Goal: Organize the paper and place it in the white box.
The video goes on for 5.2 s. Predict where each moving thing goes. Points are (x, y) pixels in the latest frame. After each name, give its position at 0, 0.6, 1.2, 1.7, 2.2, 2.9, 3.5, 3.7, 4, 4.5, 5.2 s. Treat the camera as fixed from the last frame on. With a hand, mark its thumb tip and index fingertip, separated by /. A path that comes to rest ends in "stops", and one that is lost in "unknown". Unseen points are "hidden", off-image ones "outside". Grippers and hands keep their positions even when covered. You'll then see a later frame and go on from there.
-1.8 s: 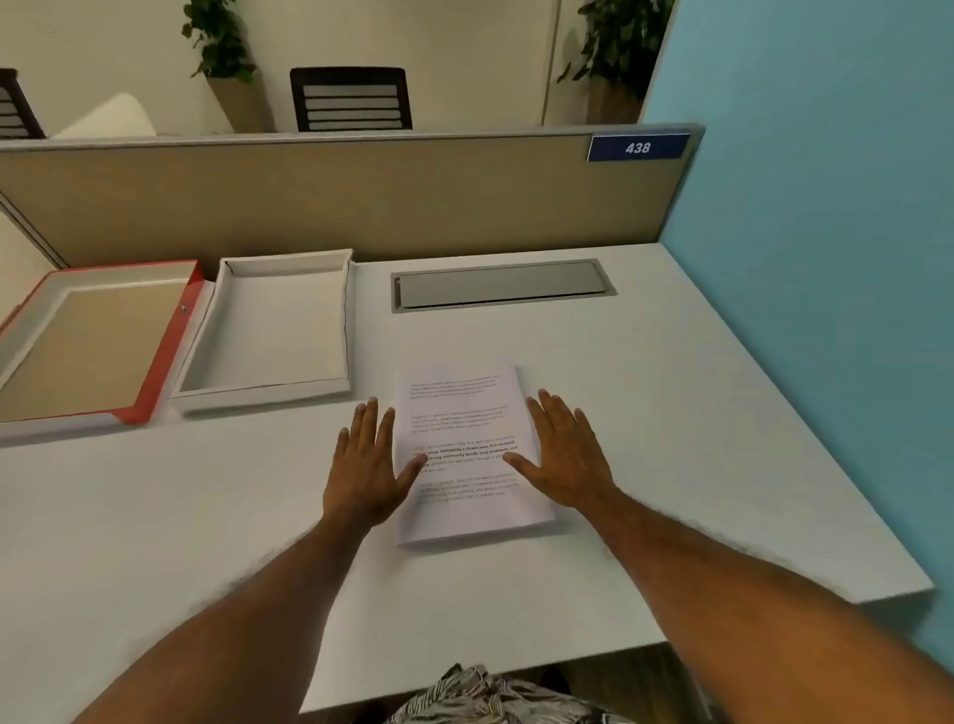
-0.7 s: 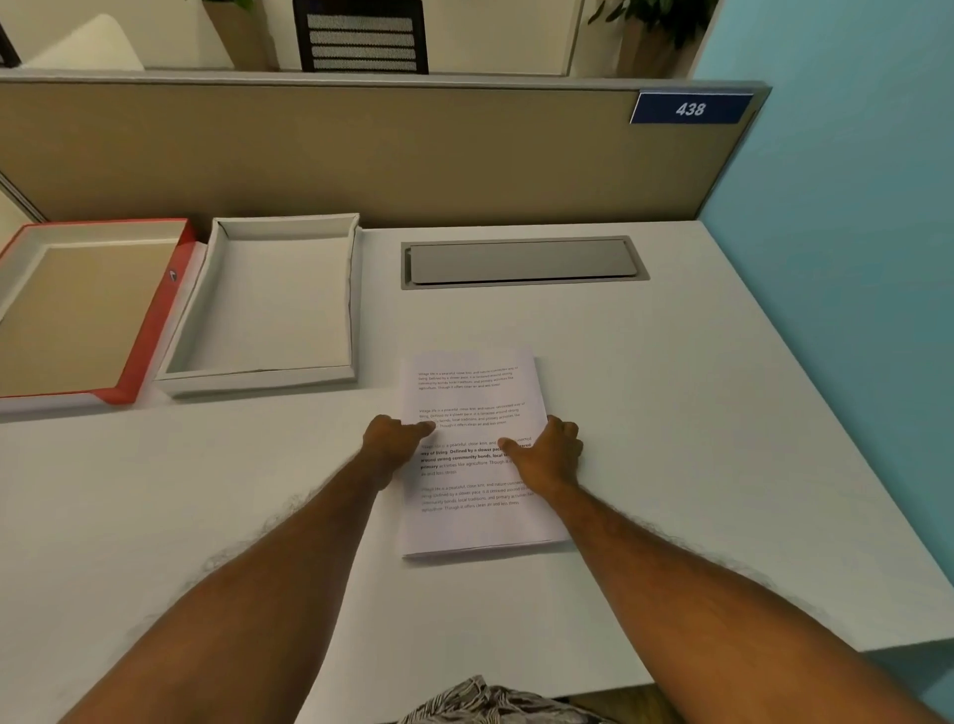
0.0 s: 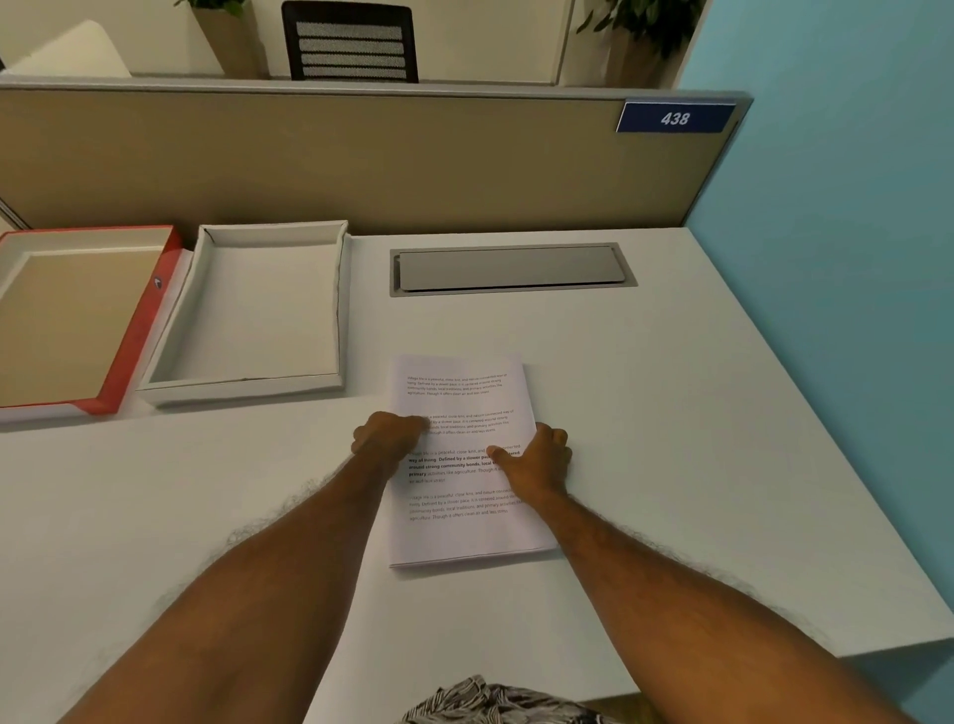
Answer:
stack of printed paper: (465, 457) (466, 455) (475, 432) (481, 363) (473, 384) (474, 383) (474, 383) (475, 396) (459, 436) (402, 434) (256, 302)
left hand: (429, 422)/(399, 430) (424, 414)/(405, 425) (430, 391)/(414, 385) (421, 361)/(402, 349) (383, 311)/(401, 319) (426, 357)/(406, 328) (413, 358)/(396, 365) (413, 358)/(401, 378) (376, 395)/(390, 422) (305, 393)/(329, 420) (161, 258)/(193, 289)
right hand: (488, 448)/(534, 431) (489, 447)/(535, 431) (500, 412)/(509, 397) (518, 354)/(532, 339) (565, 319)/(552, 316) (529, 356)/(543, 336) (523, 370)/(535, 372) (527, 369)/(529, 383) (527, 388)/(528, 428) (463, 380)/(464, 418) (315, 254)/(316, 290)

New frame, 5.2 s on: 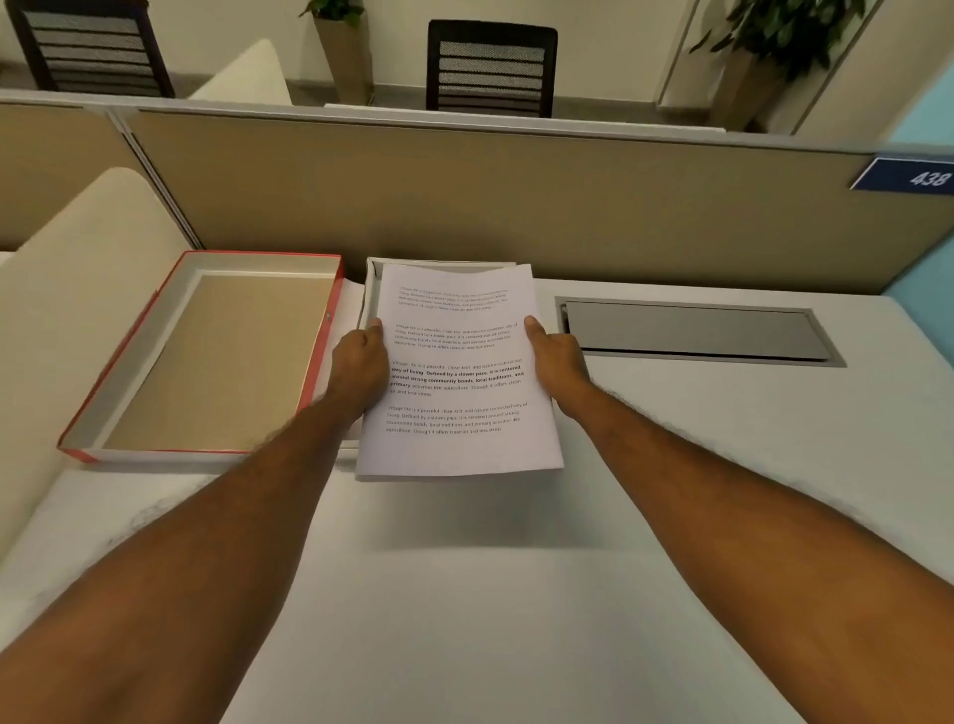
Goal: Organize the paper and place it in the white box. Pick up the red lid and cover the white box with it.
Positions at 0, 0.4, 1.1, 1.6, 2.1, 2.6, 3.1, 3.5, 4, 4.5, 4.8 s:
stack of printed paper: (458, 366) (436, 343) (440, 356) stops
red box lid: (224, 354) (224, 354) (224, 354) (224, 354) (224, 354) (224, 354) (224, 354) (232, 354) (224, 336) (207, 289) (259, 265)
left hand: (376, 315)/(393, 345) (370, 299)/(377, 327) (389, 335)/(381, 337) (423, 344)/(399, 319) (403, 386)/(377, 347) (258, 433)/(215, 387) (165, 457)/(80, 439) (138, 434)/(48, 452) (115, 403)/(96, 419) (121, 365)/(61, 353) (204, 354)/(124, 322)
right hand: (528, 318)/(519, 357) (494, 302)/(493, 333) (479, 323)/(493, 334) (458, 367)/(477, 355) (423, 392)/(449, 343) (300, 429)/(322, 361) (235, 489)/(236, 421) (269, 456)/(246, 441) (276, 444)/(239, 432) (227, 391)/(254, 365) (225, 263)/(252, 277)

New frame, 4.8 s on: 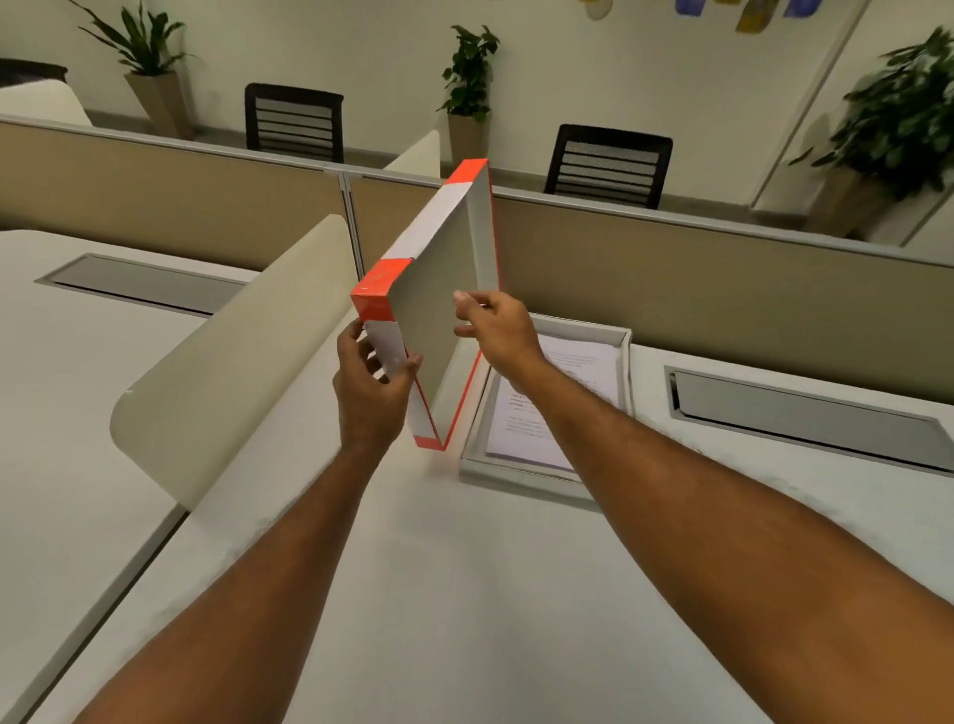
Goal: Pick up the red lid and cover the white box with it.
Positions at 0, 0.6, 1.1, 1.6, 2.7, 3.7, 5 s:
red box lid: (435, 299) (522, 329) (548, 370) (558, 384) (560, 393) (551, 400) (565, 396)
left hand: (422, 355)/(370, 323) (532, 426)/(518, 375) (455, 422)/(465, 448) (483, 438)/(470, 430) (480, 439)/(472, 427) (523, 353)/(498, 334) (549, 378)/(515, 345)
right hand: (457, 291)/(460, 305) (541, 320)/(566, 314) (610, 386)/(616, 377) (633, 415)/(629, 411) (633, 436)/(640, 424) (625, 361)/(631, 346) (653, 401)/(670, 383)

